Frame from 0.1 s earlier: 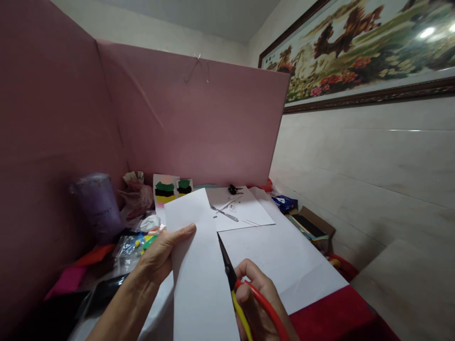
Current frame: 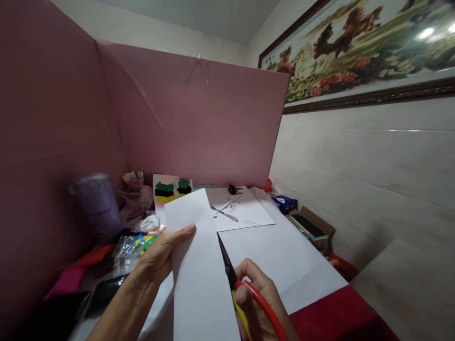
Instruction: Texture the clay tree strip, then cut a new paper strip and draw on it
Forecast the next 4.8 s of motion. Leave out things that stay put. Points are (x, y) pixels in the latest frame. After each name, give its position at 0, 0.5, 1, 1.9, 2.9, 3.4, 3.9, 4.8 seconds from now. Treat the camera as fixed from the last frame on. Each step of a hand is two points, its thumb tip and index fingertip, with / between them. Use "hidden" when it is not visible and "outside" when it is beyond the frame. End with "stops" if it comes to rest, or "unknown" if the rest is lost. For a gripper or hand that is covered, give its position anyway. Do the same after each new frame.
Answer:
red and yellow scissors: (235, 284) (235, 283) (236, 280) (236, 279) (235, 274) (236, 276) (235, 271) (236, 290)
right hand: (241, 286)/(235, 280) (255, 282)/(230, 286) (245, 271)/(234, 281) (251, 271)/(230, 282) (244, 269)/(235, 278) (256, 266)/(229, 277) (241, 263)/(234, 273) (230, 299)/(234, 290)

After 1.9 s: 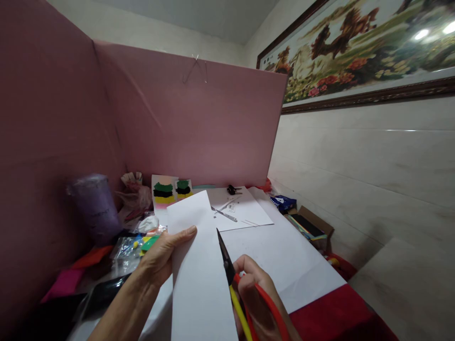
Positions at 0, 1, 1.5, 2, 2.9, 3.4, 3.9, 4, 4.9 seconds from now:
red and yellow scissors: (235, 279) (233, 274) (234, 276) (233, 271) (234, 290) (234, 294) (235, 291) stops
right hand: (248, 271)/(229, 282) (242, 269)/(233, 278) (253, 266)/(228, 277) (239, 263)/(233, 273) (228, 299)/(232, 290) (247, 311)/(227, 293) (235, 298)/(231, 289) (229, 294)/(232, 288) (240, 295)/(231, 287)

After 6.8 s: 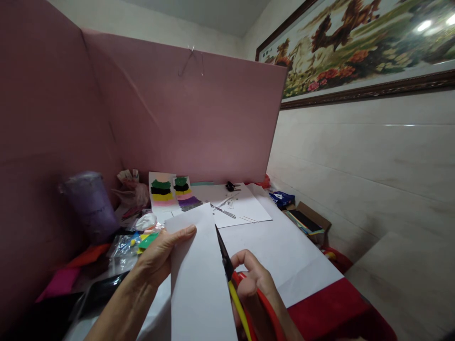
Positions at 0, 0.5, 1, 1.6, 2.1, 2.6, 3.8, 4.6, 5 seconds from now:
red and yellow scissors: (232, 276) (233, 276) (233, 272) (233, 271) (233, 268) (233, 267) (235, 262) (238, 261) (238, 259)
right hand: (250, 281)/(229, 272) (237, 283)/(229, 273) (256, 278)/(229, 268) (235, 272)/(229, 266) (246, 267)/(230, 263) (235, 266)/(229, 261) (254, 260)/(229, 255) (236, 249)/(238, 252) (252, 252)/(232, 251)

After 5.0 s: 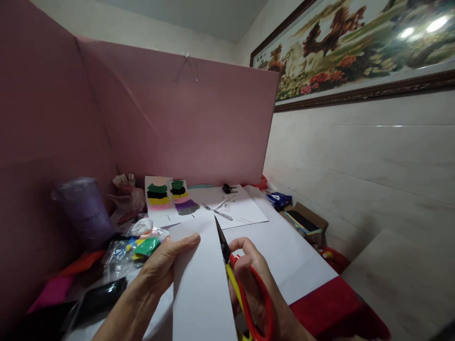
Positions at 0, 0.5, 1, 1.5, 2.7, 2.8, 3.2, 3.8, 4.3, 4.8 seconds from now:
red and yellow scissors: (230, 260) (230, 258) (231, 256) (231, 252) (224, 255) (235, 269) stops
white paper strip: hidden (202, 280) (201, 280) (202, 281) (200, 276) (201, 276) (210, 269) (215, 274) (212, 275) (210, 276)
right hand: (244, 254)/(227, 253) (235, 247)/(231, 253) (242, 245)/(228, 246) (237, 243)/(226, 242) (221, 242)/(218, 247) (215, 238)/(215, 245) (217, 234)/(224, 240) stops

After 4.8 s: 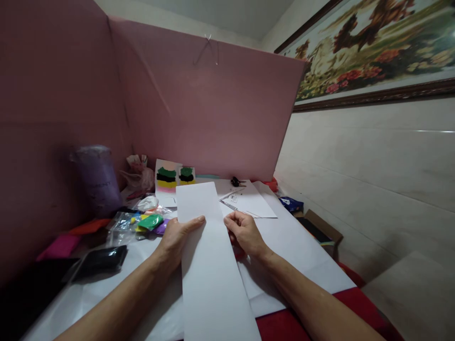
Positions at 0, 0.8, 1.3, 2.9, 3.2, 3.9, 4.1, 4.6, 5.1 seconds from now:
white paper strip: (208, 258) (207, 251) (208, 251) (216, 244) (216, 245) (229, 280) (227, 254) (258, 217) (243, 225)
white paper strip: hidden hidden hidden hidden (187, 190) (203, 211) (203, 229) (192, 245) (194, 252)
left hand: (208, 218)/(204, 217) (204, 214)/(199, 213) (200, 212)/(197, 214) unknown
right hand: (222, 218)/(228, 226) (222, 223)/(220, 220) (224, 222)/(219, 221) (222, 219)/(225, 212) (223, 221)/(225, 213) unknown

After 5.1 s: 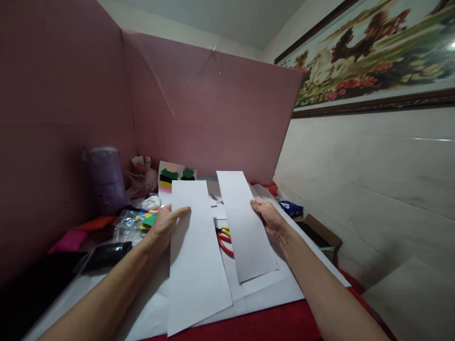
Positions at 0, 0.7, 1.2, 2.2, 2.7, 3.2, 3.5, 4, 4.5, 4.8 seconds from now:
white paper strip: (243, 224) (238, 231) (238, 233) (237, 232) (236, 231) (237, 235) (237, 239) stops
left hand: (194, 211)/(188, 205) (190, 206)/(195, 206) (184, 202)/(194, 203) (179, 201)/(192, 203) (179, 201)/(192, 202) (182, 203)/(194, 206) (191, 213)/(193, 215) unknown
right hand: (247, 201)/(246, 205) (240, 207)/(242, 211) (237, 209)/(239, 210) (236, 211)/(237, 208) (237, 211)/(237, 207) (236, 211)/(237, 210) (235, 213)/(237, 215) (236, 216)/(237, 213) stops

